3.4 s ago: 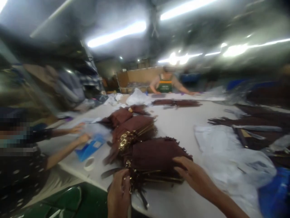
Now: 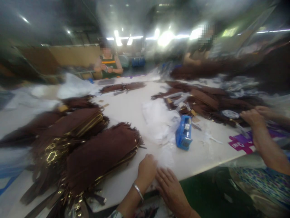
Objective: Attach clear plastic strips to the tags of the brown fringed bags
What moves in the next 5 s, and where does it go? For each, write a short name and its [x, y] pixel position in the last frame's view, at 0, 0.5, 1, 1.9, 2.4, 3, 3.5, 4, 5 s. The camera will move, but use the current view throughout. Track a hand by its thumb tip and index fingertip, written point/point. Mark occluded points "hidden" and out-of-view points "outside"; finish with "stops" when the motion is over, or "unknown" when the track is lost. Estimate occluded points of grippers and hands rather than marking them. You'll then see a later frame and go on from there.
clear plastic sleeve: [162, 164] [165, 171] [130, 191] outside outside outside outside outside outside
brown bag strap with gold clasp: hidden hidden hidden outside outside outside outside outside [74, 215]
left hand: [155, 161]/[155, 162] [159, 161]/[159, 162] [129, 184]/[130, 185] outside outside outside outside [65, 214]/[78, 214] [68, 205]/[79, 200]
right hand: [159, 185]/[155, 172] [174, 177]/[170, 170] [135, 181]/[139, 188] [76, 205]/[82, 200] [62, 214]/[70, 211] [62, 217]/[70, 209] [68, 210]/[75, 203] [71, 207]/[78, 200] [76, 198]/[80, 201]

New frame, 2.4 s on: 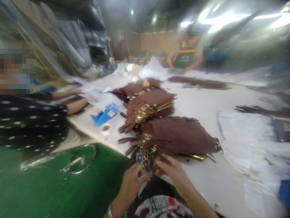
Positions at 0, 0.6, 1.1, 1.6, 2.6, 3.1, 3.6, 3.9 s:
clear plastic sleeve: [143, 184] [144, 185] [149, 184] [154, 179] [162, 174] [163, 169] [167, 170] [165, 171]
brown bag strap with gold clasp: [151, 167] [152, 167] [154, 170] [157, 170] [162, 168] [162, 166] [166, 166] [165, 167]
left hand: [147, 176]/[143, 178] [150, 174]/[148, 179] [152, 167]/[155, 171] [156, 161]/[159, 168] [160, 158]/[160, 159] [160, 153]/[161, 154] [163, 159]/[162, 155] [163, 156]/[160, 156]
right hand: [158, 161]/[157, 162] [157, 162]/[156, 161] [158, 161]/[158, 159] [160, 161]/[160, 159] [168, 159]/[165, 162] [167, 159]/[165, 162] [169, 157]/[167, 159] [168, 158]/[167, 160]

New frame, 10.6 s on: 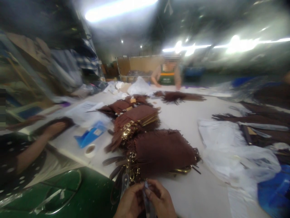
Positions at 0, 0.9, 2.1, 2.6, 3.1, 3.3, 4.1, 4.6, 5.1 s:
clear plastic sleeve: [148, 200] [147, 188] hidden hidden hidden hidden hidden hidden hidden
clear plastic sleeve: hidden hidden hidden hidden [246, 175] [235, 192] outside outside outside
left hand: [145, 183]/[147, 184] [153, 166]/[155, 168] unknown
right hand: [146, 190]/[145, 184] [148, 189]/[149, 184] [209, 188]/[211, 197] [234, 177]/[228, 174] [245, 182]/[239, 183] [240, 208]/[233, 209] [205, 215]/[207, 195] outside/[167, 198] outside

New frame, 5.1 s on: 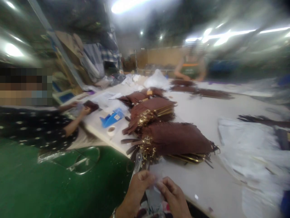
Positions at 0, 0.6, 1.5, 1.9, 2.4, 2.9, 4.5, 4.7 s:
clear plastic sleeve: [154, 191] [143, 172] [135, 182] [134, 175] [127, 180] [127, 181] [128, 182] [129, 182]
brown bag strap with gold clasp: hidden [153, 165] [148, 168] [143, 170] [138, 174] [139, 165] stops
left hand: [156, 176]/[155, 180] [144, 172]/[139, 175] [137, 176]/[132, 178] [134, 175]/[131, 179] [128, 175]/[126, 182] [125, 178]/[124, 183] [126, 180]/[127, 181] [127, 180]/[130, 182]
right hand: [159, 184]/[161, 192] [143, 178]/[143, 176] [153, 168]/[154, 167] [146, 165]/[147, 166] [139, 169]/[140, 169] [135, 165]/[137, 166] [137, 167]/[137, 169] [137, 167]/[137, 170]

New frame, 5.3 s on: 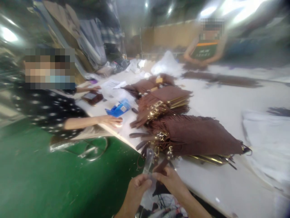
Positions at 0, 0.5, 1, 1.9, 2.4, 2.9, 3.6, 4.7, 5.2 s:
clear plastic sleeve: [149, 189] [153, 182] [162, 169] [164, 159] [168, 154] [165, 158] [168, 156] [168, 157] hidden
brown bag strap with gold clasp: [159, 168] [160, 167] [164, 164] [164, 159] [164, 159] [165, 159] [168, 159] [168, 159] hidden
left hand: [152, 181]/[153, 182] [154, 170]/[158, 172] [164, 161]/[166, 161] [164, 154]/[165, 152] [169, 149]/[169, 147] unknown
right hand: [154, 174]/[154, 172] [167, 158]/[167, 162] [173, 159]/[168, 159] [170, 160]/[167, 157] [170, 158]/[167, 154] [170, 159]/[167, 160] [172, 161]/[169, 162] [169, 156]/[169, 161] unknown

